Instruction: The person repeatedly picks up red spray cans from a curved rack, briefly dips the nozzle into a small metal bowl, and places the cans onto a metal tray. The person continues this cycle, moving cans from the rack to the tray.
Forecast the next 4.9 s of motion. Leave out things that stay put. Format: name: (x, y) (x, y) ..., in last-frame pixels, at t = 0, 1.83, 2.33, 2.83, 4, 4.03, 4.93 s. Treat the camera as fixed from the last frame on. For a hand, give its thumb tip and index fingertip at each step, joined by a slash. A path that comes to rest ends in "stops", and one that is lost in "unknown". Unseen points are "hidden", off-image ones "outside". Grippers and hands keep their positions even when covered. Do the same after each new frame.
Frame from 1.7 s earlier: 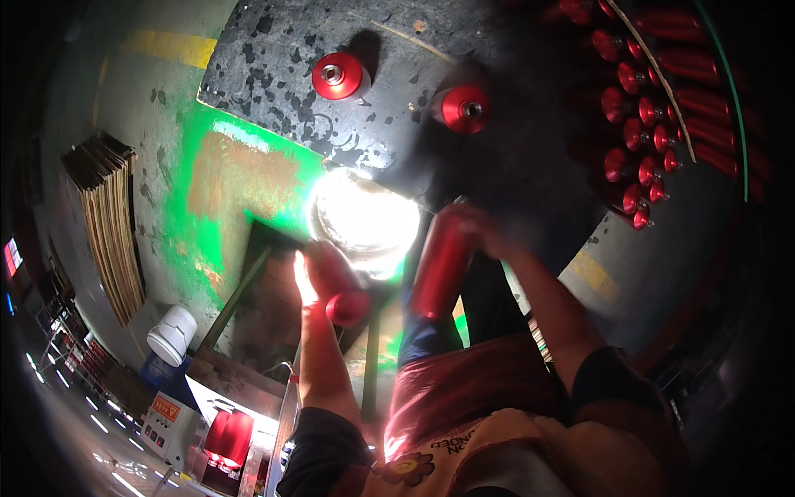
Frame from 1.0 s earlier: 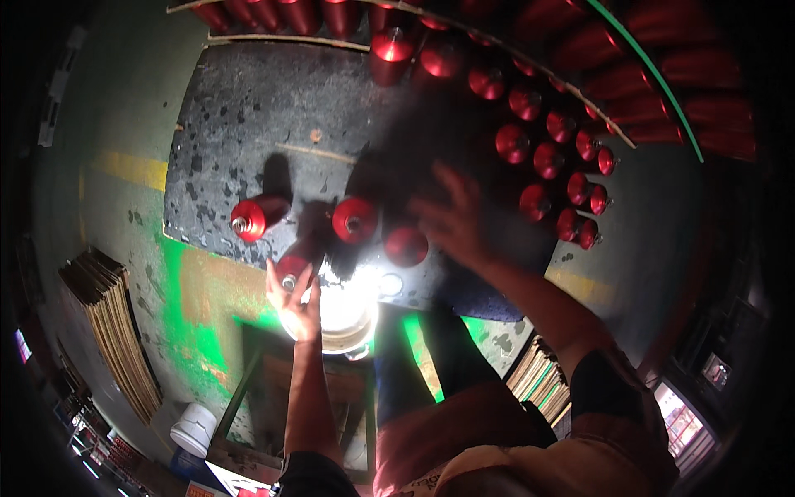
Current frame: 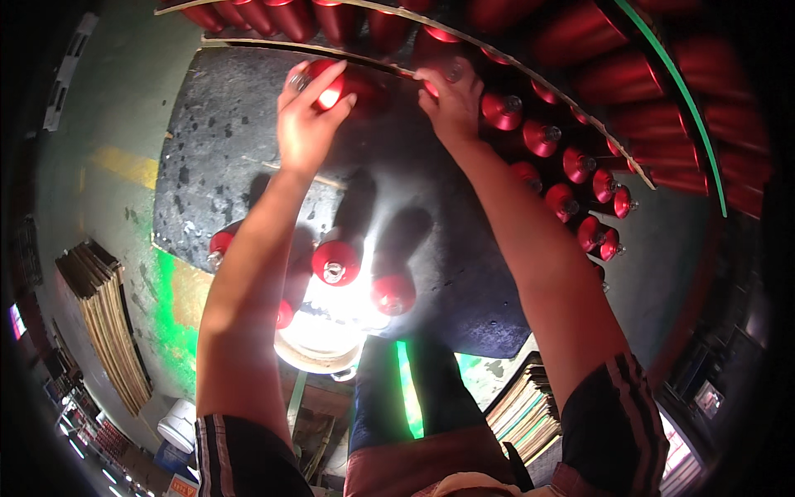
red spray can: (324, 84) (282, 386) (220, 254) (212, 280) (217, 275) stops
red spray can: (441, 81) (343, 395) (344, 304) (342, 324) hidden hidden (337, 321)
red spray can: (524, 178) hidden hidden hidden (468, 249) (459, 276) (273, 428)
red spray can: hidden hidden hidden hidden (527, 298) (521, 314) (338, 434)
left hand: (350, 100)/(339, 67) (255, 370)/(252, 359) (235, 266)/(219, 253) (194, 325)/(196, 294) (444, 266)/(454, 237) (415, 293)/(421, 261) (265, 399)/(275, 395)
right hand: (424, 95)/(421, 75) (359, 361)/(346, 343) (363, 311)/(345, 312) (367, 332)/(353, 332) (530, 303)/(532, 284) (534, 317)/(535, 298) (316, 401)/(306, 404)

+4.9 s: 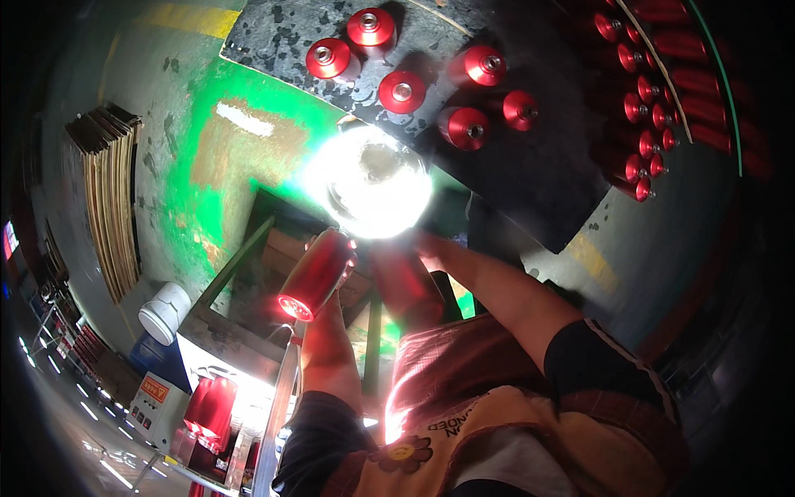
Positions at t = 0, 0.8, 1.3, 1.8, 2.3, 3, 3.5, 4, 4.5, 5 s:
red spray can: (316, 276) (323, 281) (467, 182) (518, 163) stops
red spray can: (405, 283) (435, 288) (564, 185) (571, 194) stops
red spray can: (635, 108) (635, 108) (635, 108) (635, 108) (625, 104) (482, 198) (323, 281) (306, 283) (439, 254) (530, 204)
red spray can: (635, 168) (635, 168) (635, 168) (635, 168) (628, 163) (641, 228) (403, 286) (381, 305) (532, 251) (583, 234)
left hand: (312, 239)/(332, 230) (329, 254)/(349, 247) (476, 199)/(483, 181) (526, 177)/(540, 169) (614, 120)/(629, 116) (426, 159)/(420, 123) (311, 242)/(331, 234) (305, 249)/(325, 239) (405, 220)/(407, 205) (522, 221)/(534, 214)
right hand: (388, 237)/(370, 243) (431, 245)/(417, 250) (543, 198)/(548, 182) (585, 204)/(598, 186) (604, 165)/(617, 151) (652, 243)/(659, 209) (398, 237)/(376, 234) (372, 254)/(348, 256) (537, 258)/(545, 239) (563, 240)/(568, 231)

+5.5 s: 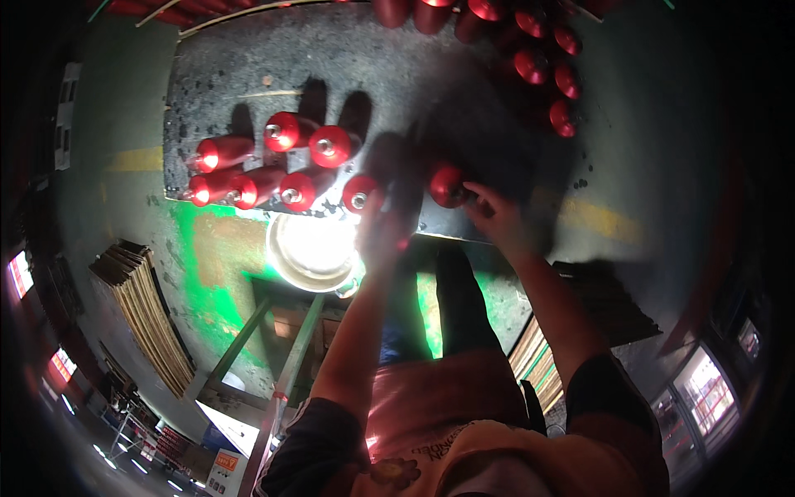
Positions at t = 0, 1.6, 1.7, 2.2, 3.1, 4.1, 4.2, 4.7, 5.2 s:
red spray can: (360, 194) (377, 473) (376, 474) (340, 470) (310, 381) (310, 381) (310, 381) (310, 381) hidden
red spray can: (447, 185) (398, 447) (394, 452) (333, 473) (282, 391) (282, 391) (282, 391) (282, 391) hidden
red spray can: (393, 231) (407, 458) (406, 460) (368, 464) (367, 460) (320, 442) (319, 440) (319, 440) hidden
red spray can: hidden (418, 474) (413, 479) outside (280, 443) (239, 433) (239, 433) (239, 433) hidden
left hand: (391, 212)/(375, 192) outside outside outside outside outside outside (438, 435)/(441, 424) (439, 200)/(441, 196)
right hand: (464, 208)/(465, 185) (405, 487)/(396, 484) (399, 492)/(390, 488) outside (252, 470)/(244, 466) (341, 431)/(331, 425) (360, 427)/(351, 422) (539, 345)/(535, 340) (610, 147)/(609, 130)

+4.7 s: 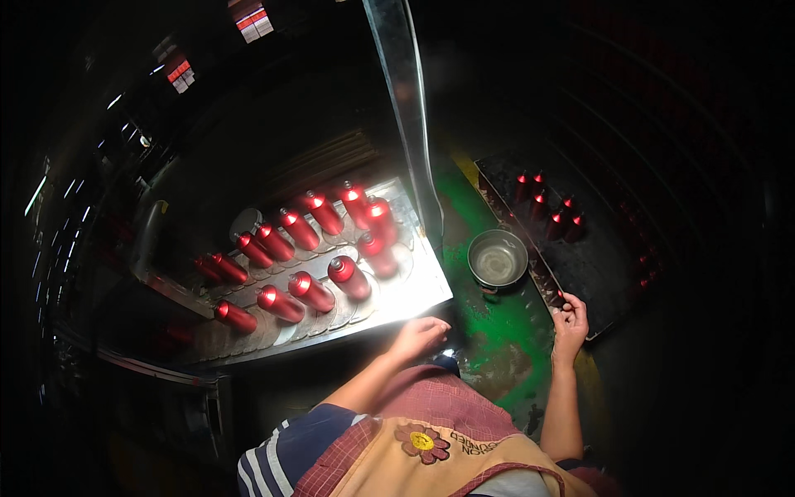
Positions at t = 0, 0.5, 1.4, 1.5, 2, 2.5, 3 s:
red spray can: hidden (665, 235) (671, 241) (671, 239) (640, 220) (514, 213) (486, 219)
red spray can: hidden (665, 256) (666, 270) (666, 269) (648, 265) (555, 237) (521, 242)
left hand: (446, 328)/(450, 329) (554, 267)/(554, 269) (654, 264)/(666, 260) (656, 262)/(667, 259) (620, 242)/(627, 232) (501, 221)/(510, 233) (477, 228)/(491, 232)
right hand: (558, 310)/(564, 296) (640, 330)/(646, 322) (648, 282)/(655, 273) (648, 280)/(656, 272) (644, 291)/(649, 283) (554, 249)/(541, 249) (516, 247)/(510, 243)

